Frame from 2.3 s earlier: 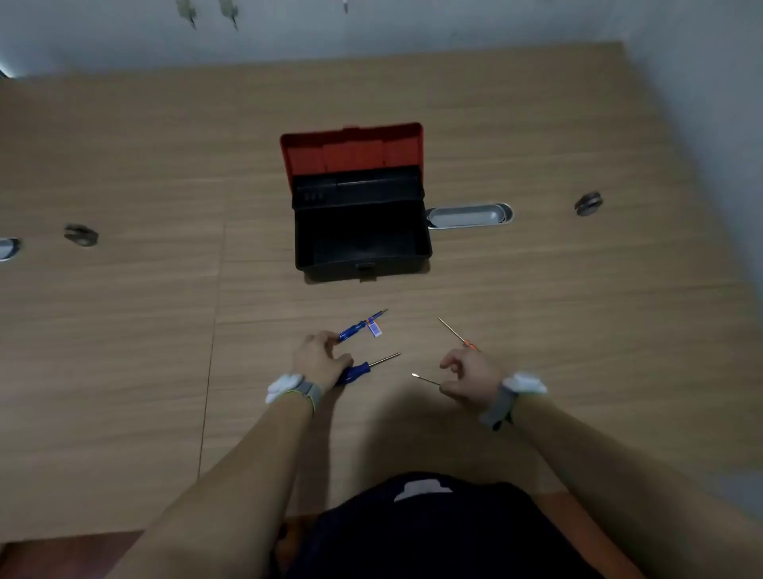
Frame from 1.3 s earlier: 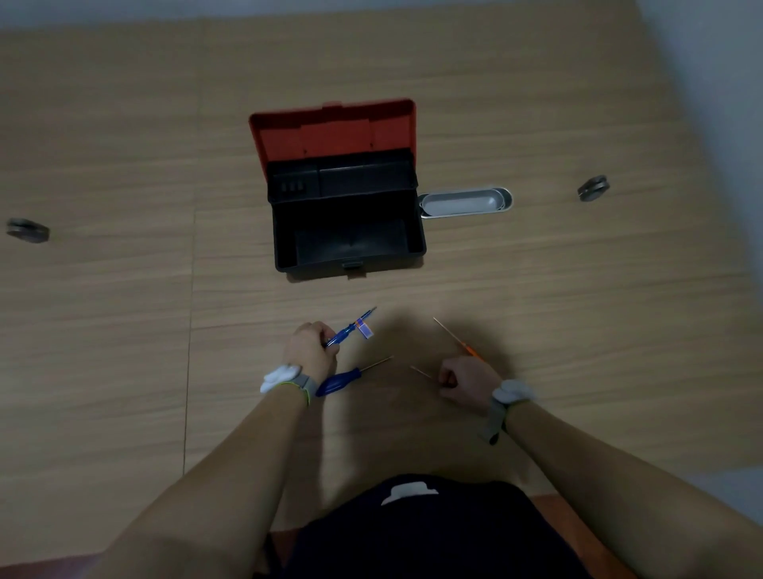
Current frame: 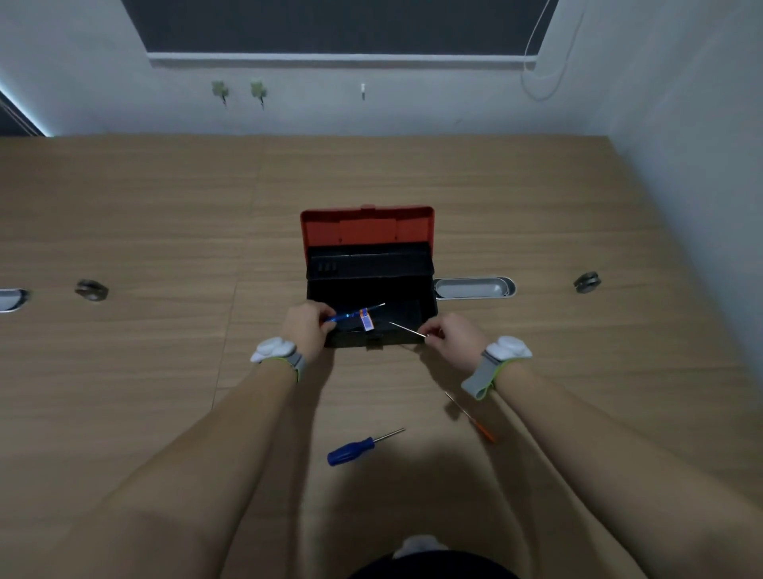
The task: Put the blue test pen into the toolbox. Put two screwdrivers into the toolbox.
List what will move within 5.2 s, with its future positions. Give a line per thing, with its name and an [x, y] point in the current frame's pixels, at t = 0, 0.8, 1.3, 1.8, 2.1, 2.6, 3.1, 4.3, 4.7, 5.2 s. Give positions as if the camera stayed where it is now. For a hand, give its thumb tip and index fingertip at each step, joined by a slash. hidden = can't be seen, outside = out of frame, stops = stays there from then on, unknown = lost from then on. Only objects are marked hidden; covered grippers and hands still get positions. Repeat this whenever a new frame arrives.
blue test pen with tag: [355, 314] [357, 305] [358, 300] [355, 298] stops
blue-handled screwdriver: [364, 445] [364, 445] [364, 445] [364, 445] [364, 445] [364, 445] [367, 446] [365, 429] [357, 382] [347, 321]
orange-handled screwdriver: [471, 418] [471, 418] [471, 418] [471, 418] [471, 418] [471, 418] [471, 420] [470, 411] [468, 381] [432, 329]
thin flat-tip screwdriver: [418, 333] [394, 332] hidden hidden hidden hidden hidden hidden hidden hidden
right hand: [430, 337]/[421, 335] [404, 318]/[396, 321] [405, 318]/[403, 322] [396, 320]/[402, 327] [403, 315]/[401, 323] [447, 378]/[444, 382] [480, 428]/[479, 422] [476, 416]/[481, 420] [474, 391]/[477, 392] [440, 335]/[440, 334]

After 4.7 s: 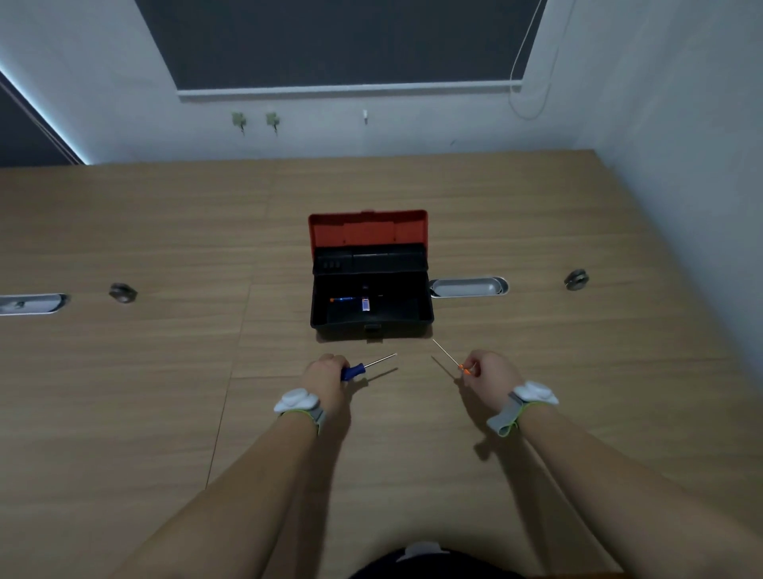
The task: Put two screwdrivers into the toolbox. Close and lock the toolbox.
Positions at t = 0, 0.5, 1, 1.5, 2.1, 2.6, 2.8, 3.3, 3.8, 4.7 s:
blue-handled screwdriver: [359, 369] [350, 317] [362, 312] [359, 312] stops
orange-handled screwdriver: [460, 367] [427, 321] [406, 319] [402, 321] [389, 327] stops
left hand: [343, 381]/[347, 371] [329, 324]/[333, 308] [335, 316]/[347, 304] [335, 305]/[343, 305] [343, 308]/[343, 300] [339, 317]/[311, 302] [350, 316]/[324, 299] [359, 317]/[311, 291] stops
right hand: [464, 372]/[468, 374] [432, 322]/[432, 322] [414, 313]/[413, 311] [409, 311]/[406, 310] [396, 313]/[394, 316] [391, 319]/[389, 316] [390, 310]/[388, 309] [389, 255]/[389, 245] [387, 236]/[401, 211] [402, 243]/[407, 222]

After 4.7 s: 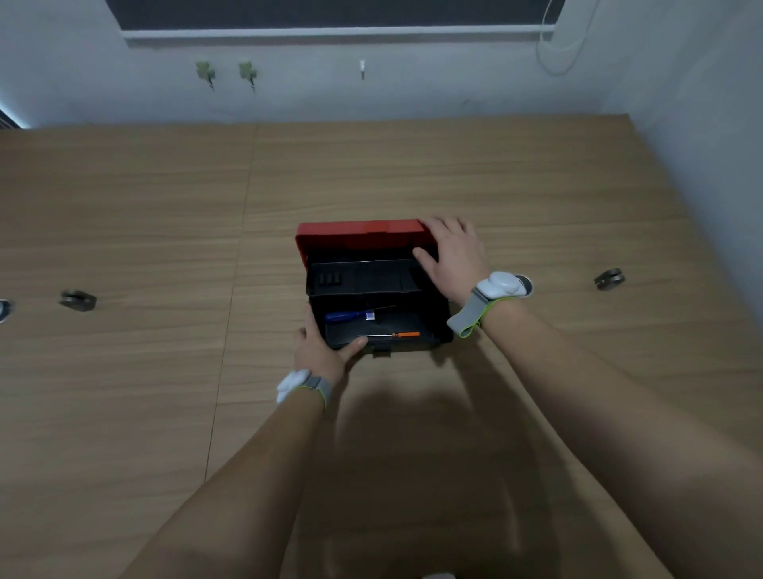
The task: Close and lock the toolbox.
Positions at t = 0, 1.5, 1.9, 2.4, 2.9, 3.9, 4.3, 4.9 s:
black toolbox with red lid: [377, 286] [378, 308] stops
left hand: [367, 339]/[311, 301] [356, 339]/[337, 308] [359, 328]/[343, 300] [359, 322]/[339, 290] stops
right hand: [418, 249]/[424, 222] [425, 338]/[421, 305] [409, 343]/[416, 307] [372, 354]/[403, 306] [366, 358]/[402, 311] [383, 342]/[403, 303] [384, 338]/[403, 304] [399, 336]/[405, 303]

